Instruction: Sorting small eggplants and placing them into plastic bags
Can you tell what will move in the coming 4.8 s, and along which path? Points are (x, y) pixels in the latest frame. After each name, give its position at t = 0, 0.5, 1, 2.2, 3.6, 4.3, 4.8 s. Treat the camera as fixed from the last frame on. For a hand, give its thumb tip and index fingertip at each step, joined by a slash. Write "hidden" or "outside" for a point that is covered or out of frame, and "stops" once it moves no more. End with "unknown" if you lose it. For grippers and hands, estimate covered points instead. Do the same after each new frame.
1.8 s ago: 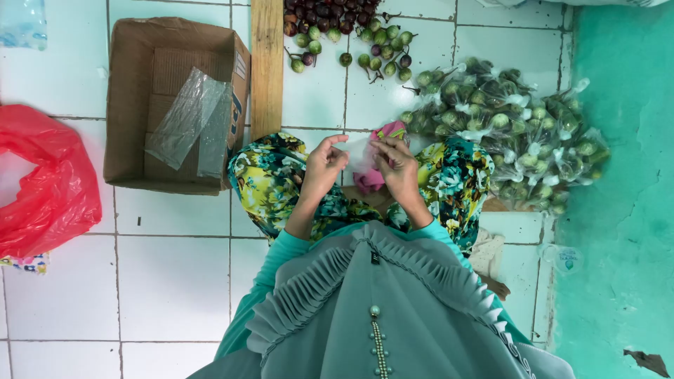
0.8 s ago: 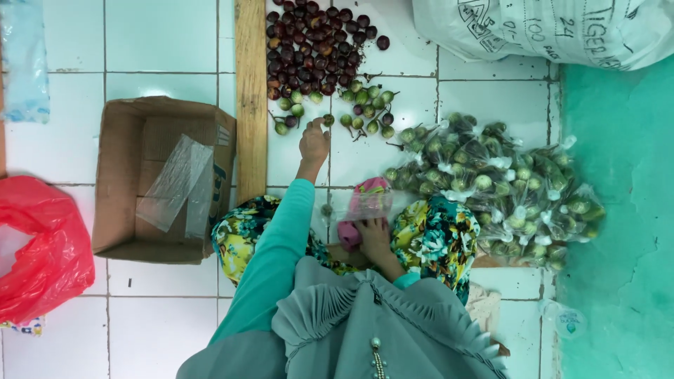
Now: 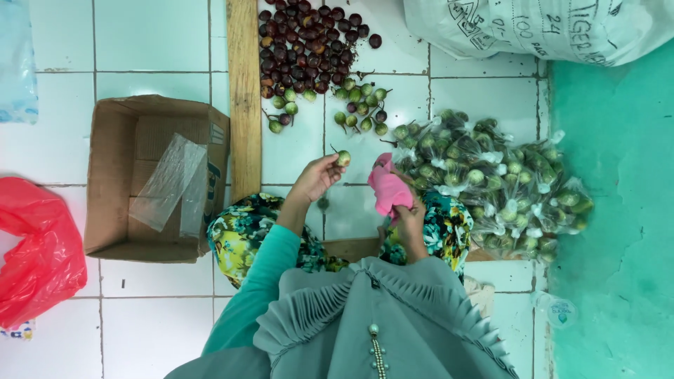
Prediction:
pink cloth: (389, 189) (352, 220) (381, 236) (367, 207) (344, 221) (355, 199) (370, 204)
clear plastic bag: (335, 204) (335, 204) (335, 204) (359, 198) (337, 200) (273, 180) (290, 159)
small green eggplant: (342, 158) hidden hidden (370, 209) hidden hidden hidden
left hand: (338, 155)/(341, 158) (355, 216)/(359, 207) (367, 244)/(362, 200) (372, 194)/(370, 177) (327, 217)/(326, 215) (271, 201)/(266, 198) (321, 160)/(324, 150)
right hand: (394, 203)/(399, 199) (369, 229)/(363, 220) (374, 230)/(376, 234) (379, 195)/(376, 200) (335, 201)/(343, 197) (357, 219)/(353, 200) (382, 214)/(374, 204)

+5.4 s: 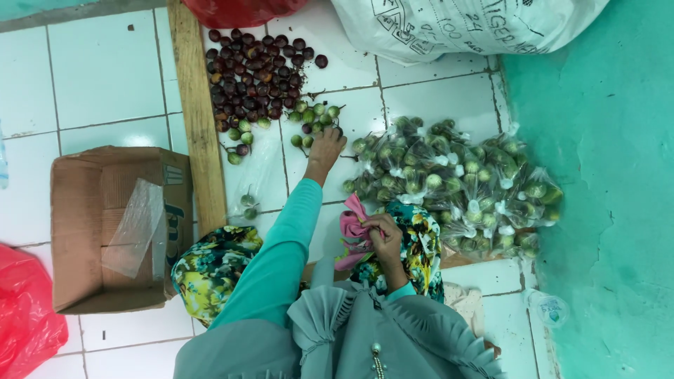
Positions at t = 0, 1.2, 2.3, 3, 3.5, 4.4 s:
pink cloth: (355, 228) (334, 230) (345, 230) (370, 226) (353, 226) (351, 229)
small green eggplant: hidden hidden (317, 235) (313, 235) (336, 229) (336, 224)
left hand: (330, 151)/(340, 140) (333, 245)/(321, 228) (309, 224)/(315, 231) (310, 225)/(315, 234) (310, 191)/(311, 200) (280, 183)/(282, 186)
right hand: (371, 229)/(363, 225) (327, 235)/(325, 226) (330, 249)/(323, 219) (351, 229)/(361, 209) (342, 216)/(339, 219) (345, 222)/(345, 217)

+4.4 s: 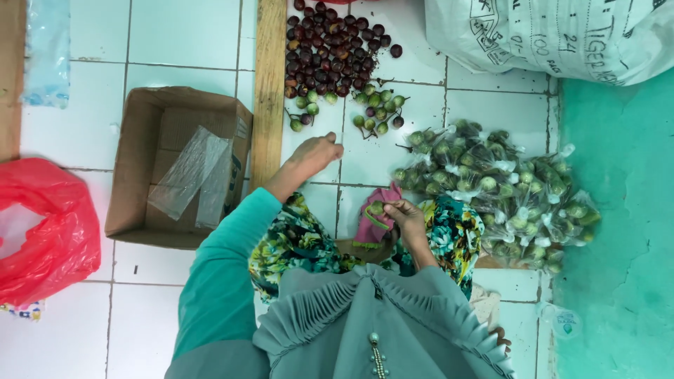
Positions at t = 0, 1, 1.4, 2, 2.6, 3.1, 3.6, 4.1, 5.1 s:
pink cloth: (377, 216) (377, 216) (378, 208) (361, 212) (370, 201) (370, 199) (382, 191) (376, 187) (398, 206)
clear plastic bag: (319, 142) (337, 199) (303, 199) (284, 188) stops
small green eggplant: (377, 207) (336, 200) hidden hidden hidden hidden hidden hidden hidden
small green eggplant: (374, 99) (374, 99) (374, 99) (374, 99) (372, 99) (371, 99) hidden hidden (367, 201)
left hand: (334, 157)/(335, 161) (326, 211)/(324, 211) (287, 199)/(284, 198) (292, 144)/(297, 139) (370, 102)/(366, 95) (372, 106)/(361, 94) (383, 200)/(379, 183) (382, 204)/(377, 192) (361, 197)/(367, 200)
right hand: (386, 207)/(387, 202) (348, 194)/(342, 186) (365, 219)/(365, 209) (378, 212)/(370, 195) (401, 193)/(397, 179) (399, 190)/(393, 177) (385, 188)/(383, 183) (386, 184)/(385, 180) (409, 199)/(404, 192)

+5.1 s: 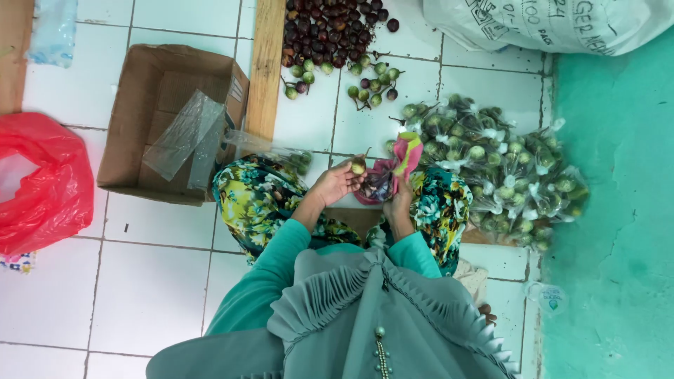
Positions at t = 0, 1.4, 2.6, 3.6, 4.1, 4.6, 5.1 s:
pink cloth: (390, 174) (351, 196) stops
clear plastic bag: (272, 152) (273, 155) (309, 143) (305, 151) (294, 143) (302, 165) (307, 168)
small green eggplant: (358, 166) (312, 172) hidden hidden hidden hidden hidden
left hand: (353, 163)/(359, 168) (244, 143)/(244, 137) (314, 152)/(315, 156) (297, 151)/(294, 152) (300, 148)/(299, 149) (299, 158)/(299, 159) (298, 155)/(298, 155)
right hand: (401, 168)/(397, 162) (326, 163)/(330, 171) (320, 131)/(325, 130) (328, 136)/(314, 135) (315, 148)/(300, 129) (323, 159)/(323, 156) (325, 160)/(319, 146)

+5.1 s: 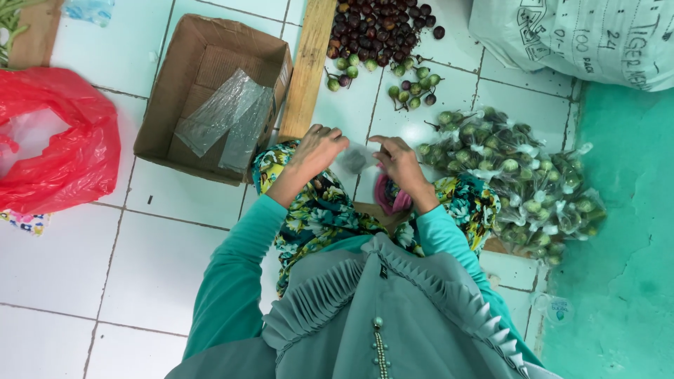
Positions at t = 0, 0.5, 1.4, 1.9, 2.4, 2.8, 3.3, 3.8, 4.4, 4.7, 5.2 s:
clear plastic bag: (356, 159) (352, 159) (364, 104) (417, 106) (409, 146) (397, 146) (386, 163) (388, 169) (392, 184) (389, 190) (386, 195)
left hand: (342, 145)/(342, 146) (349, 147)/(349, 146) (356, 88)/(363, 58) (432, 170)/(428, 130) (412, 188)/(424, 164) (402, 175)/(402, 158) (391, 185)/(387, 170) (382, 196)/(382, 185) (386, 203)/(379, 219) (381, 205)/(376, 221) (377, 185)/(381, 214)
right hand: (372, 154)/(370, 139) (368, 160)/(365, 148) (389, 110)/(392, 108) (427, 96)/(425, 85) (420, 99)/(437, 57) (432, 118)/(456, 88) (400, 160)/(414, 135) (390, 164)/(392, 163) (380, 201)/(382, 192) (416, 163)/(417, 160) (402, 175)/(406, 182)

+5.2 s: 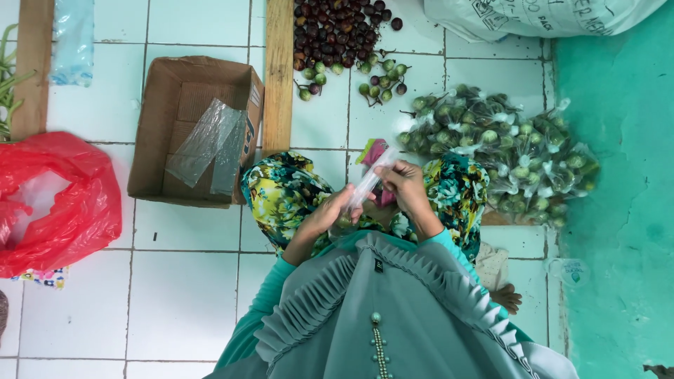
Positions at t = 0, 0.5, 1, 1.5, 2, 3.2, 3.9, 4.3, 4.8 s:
clear plastic bag: (363, 189) (360, 183) (362, 178) (362, 188) (359, 192) (363, 193) (348, 197) (350, 183) (345, 177)
left hand: (351, 182)/(362, 209) (356, 191)/(363, 201) (355, 190)/(358, 202) (354, 193)/(359, 206) (351, 199)/(354, 211) (360, 196)/(357, 215) (344, 186)/(342, 204) (349, 183)/(356, 157) (346, 174)/(346, 171)
right hand: (376, 168)/(381, 174) (386, 167)/(387, 152) (385, 158)/(382, 148) (372, 175)/(372, 178) (353, 200)/(349, 192) (380, 175)/(378, 177) (361, 196)/(355, 192) (353, 172)/(349, 166) (345, 181)/(345, 171)

